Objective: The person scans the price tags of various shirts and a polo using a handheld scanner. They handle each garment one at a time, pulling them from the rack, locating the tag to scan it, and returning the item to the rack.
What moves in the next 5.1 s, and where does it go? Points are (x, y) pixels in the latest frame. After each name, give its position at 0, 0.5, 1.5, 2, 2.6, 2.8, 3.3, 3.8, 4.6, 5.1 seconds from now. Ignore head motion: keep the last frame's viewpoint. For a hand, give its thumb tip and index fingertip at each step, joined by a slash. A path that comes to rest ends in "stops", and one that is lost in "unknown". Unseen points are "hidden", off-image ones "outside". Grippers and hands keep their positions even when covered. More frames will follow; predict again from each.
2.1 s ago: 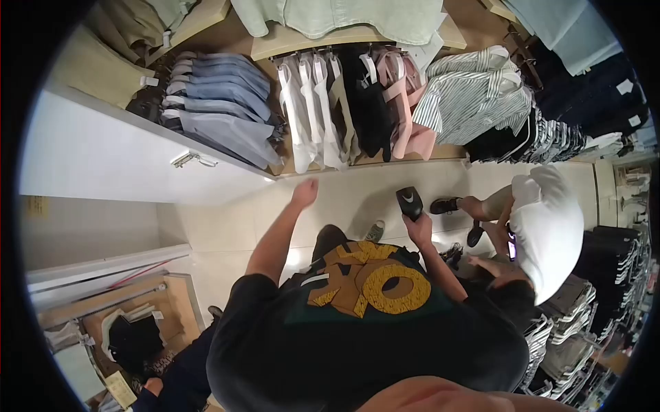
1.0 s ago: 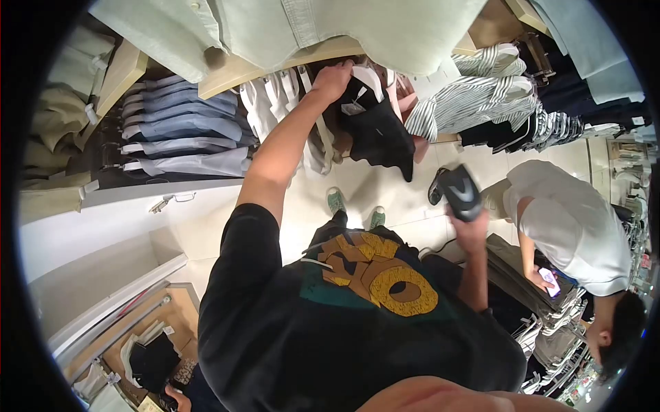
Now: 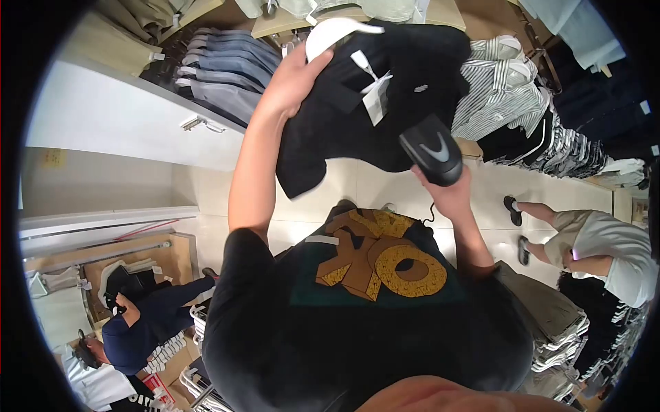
black handheld barcode scanner: (432, 150) (382, 154) (387, 156) (380, 169) (373, 173) (372, 174) (422, 165) (462, 139) (420, 135) (379, 67)
black polo on a white hanger: (366, 108) (318, 158) (334, 182) (324, 169) (314, 171) (313, 175) (314, 183) (330, 176) (395, 159) (372, 87)
left hand: (331, 50)/(333, 42) (291, 113)/(301, 99) (317, 134)/(324, 126) (317, 124)/(316, 119) (312, 131)/(307, 124) (311, 133)/(305, 126) (313, 146)/(311, 136) (321, 161)/(318, 143) (392, 97)/(393, 88) (366, 46)/(366, 40)
right hand: (416, 169)/(421, 155) (362, 181)/(372, 143) (376, 186)/(378, 171) (377, 196)/(384, 195) (368, 200)/(378, 200) (366, 200)/(374, 202) (403, 185)/(403, 177) (430, 155)/(438, 141) (411, 157)/(413, 144) (370, 81)/(375, 75)

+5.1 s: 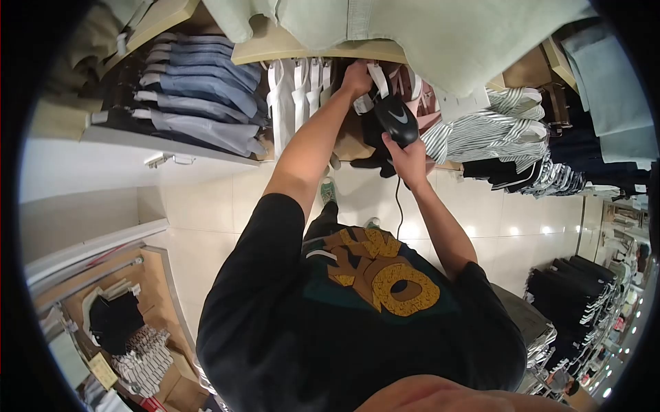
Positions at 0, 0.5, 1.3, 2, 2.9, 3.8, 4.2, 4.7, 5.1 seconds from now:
black handheld barcode scanner: (397, 121) (391, 124) (391, 157) (438, 210) (432, 255) (407, 253) (394, 257) (383, 264) (380, 266)
black polo on a white hanger: (376, 129) (367, 108) (359, 256) stops
khaki shirt on a white hanger: (338, 74) (338, 74) (357, 121) (394, 162) (371, 253) (332, 269) (335, 249) stops
left hand: (371, 72)/(371, 63) (358, 78)/(360, 67) (347, 60)/(352, 52) (376, 136)/(384, 128) (329, 235)/(331, 185) (348, 255)/(346, 233) (325, 228)/(319, 205) (326, 231)/(319, 211) (324, 232)/(317, 214)
right hand: (385, 138)/(390, 129) (378, 143)/(380, 135) (372, 171)/(375, 166) (415, 216)/(418, 207) (410, 267)/(422, 252) (387, 272)/(390, 261) (384, 280)/(392, 271) (377, 285)/(384, 277) (373, 286)/(381, 279)

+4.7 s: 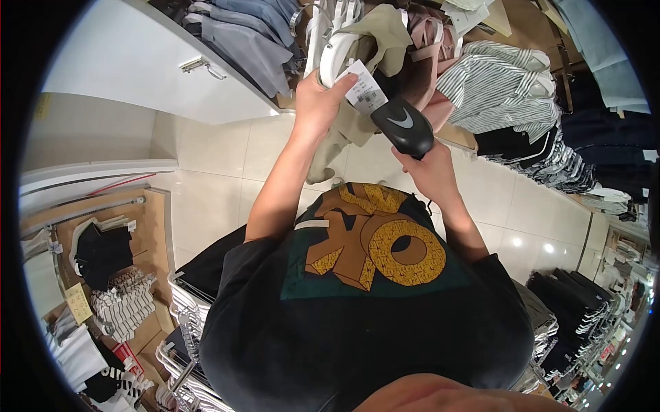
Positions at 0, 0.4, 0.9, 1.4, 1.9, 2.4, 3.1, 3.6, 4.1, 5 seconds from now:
black handheld barcode scanner: (403, 128) (400, 129) (399, 130) (407, 129) (449, 112) (446, 123) (395, 38) (385, 37) (374, 34) (420, 75)
khaki shirt on a white hanger: (356, 103) (352, 105) (346, 105) (340, 110) (345, 141) (400, 125) (375, 53) (359, 45) (369, 14) (369, 14)
white collared shirt on a hanger: (349, 15) (349, 15) (349, 15) (349, 15) (349, 15) (349, 15) (349, 15) (349, 15) (342, 20) (361, 32)
left hand: (353, 78)/(349, 66) (351, 81)/(346, 70) (348, 83)/(343, 71) (346, 85)/(342, 76) (350, 131)/(343, 118) (406, 80)/(410, 71) (384, 24)/(383, 17) (369, 22)/(370, 18) (354, 15)/(357, 7) (360, 36)/(367, 28)
right hand: (395, 149)/(403, 148) (392, 150)/(400, 150) (390, 152)/(398, 151) (392, 150)/(399, 148) (429, 131)/(436, 118) (439, 145)/(446, 122) (382, 46)/(390, 47) (373, 45)/(381, 45) (361, 41)/(370, 36) (401, 79)/(410, 74)

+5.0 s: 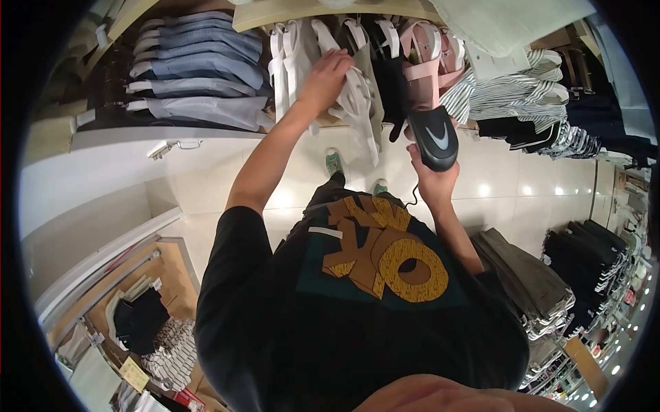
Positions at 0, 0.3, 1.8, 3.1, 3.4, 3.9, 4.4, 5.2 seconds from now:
black handheld barcode scanner: (434, 138) (489, 179) (474, 270) (422, 279) (418, 276) (426, 266) (419, 267) (431, 270)
white collared shirt on a hanger: (356, 103) (383, 128) (368, 164) (374, 171) (364, 170) (361, 179) (355, 183) (356, 183)
left hand: (344, 74)/(352, 62) (373, 106)/(378, 92) (381, 294)/(372, 250) (373, 265)/(370, 224) (364, 258)/(364, 218) (361, 308)/(356, 250) (372, 279)/(351, 230) (369, 283)/(354, 240)
right hand: (413, 149)/(421, 137) (462, 190)/(468, 174) (425, 282)/(439, 272) (397, 303)/(402, 285) (392, 299)/(395, 284) (399, 290)/(402, 271) (399, 289)/(397, 267) (409, 288)/(409, 275)

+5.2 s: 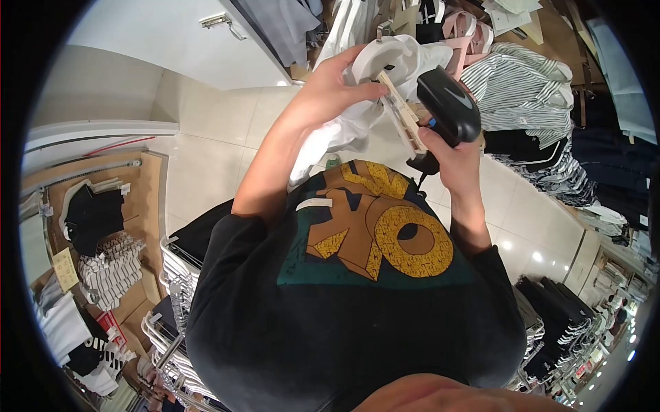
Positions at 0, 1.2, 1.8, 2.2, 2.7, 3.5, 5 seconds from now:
black handheld barcode scanner: (448, 106) (414, 122) (419, 129) (418, 129) (417, 130) (410, 124) (479, 138)
white collared shirt on a hanger: (371, 103) (370, 98) (370, 104) (369, 105) (366, 106) (355, 89) (422, 75)
left hand: (386, 91)/(383, 55) (372, 83)/(369, 59) (373, 96)/(377, 63) (371, 97)/(374, 64) (370, 97)/(371, 64) (365, 91)/(369, 60) (419, 100)/(422, 88)
right hand: (421, 130)/(424, 112) (421, 142)/(425, 117) (423, 154)/(426, 132) (423, 154)/(425, 133) (421, 153)/(425, 133) (413, 148)/(419, 129) (468, 160)/(467, 137)

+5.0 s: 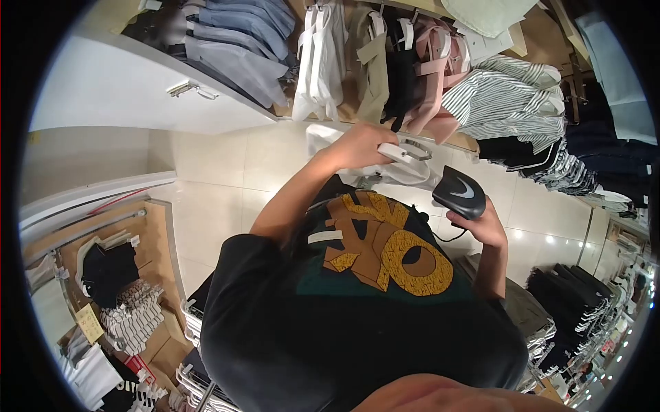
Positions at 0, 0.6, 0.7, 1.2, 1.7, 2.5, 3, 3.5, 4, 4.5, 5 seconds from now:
black handheld barcode scanner: (459, 193) (378, 83) (374, 67) (363, 56) (334, 55) (375, 94) (537, 125) (406, 167) (428, 182) (380, 159) (341, 159)
white collared shirt on a hanger: (382, 168) (357, 100) (354, 92) (343, 74) (356, 41) stops
white collared shirt on a hanger: (326, 64) (326, 64) (326, 64) (326, 64) (344, 42) (366, 90) (393, 117) (398, 74) (353, 103) (334, 134) (335, 138)
left hand: (392, 162)/(394, 148) (355, 47)/(356, 43) (353, 32)/(355, 29) (348, 31)/(350, 18) (315, 54)/(324, 52) (330, 74)/(334, 65) (361, 38)/(359, 9) (426, 38)/outside (326, 115)/(303, 71) (319, 200)/(320, 188) (314, 178)/(310, 167)
right hand: (447, 219)/(446, 192) (369, 100)/(373, 102) (362, 82)/(367, 86) (350, 69)/(354, 66) (325, 66)/(333, 62) (358, 106)/(368, 99) (496, 148)/(512, 117) (377, 179)/(399, 136) (385, 212)/(396, 180) (347, 193)/(357, 156) (326, 191)/(345, 160)

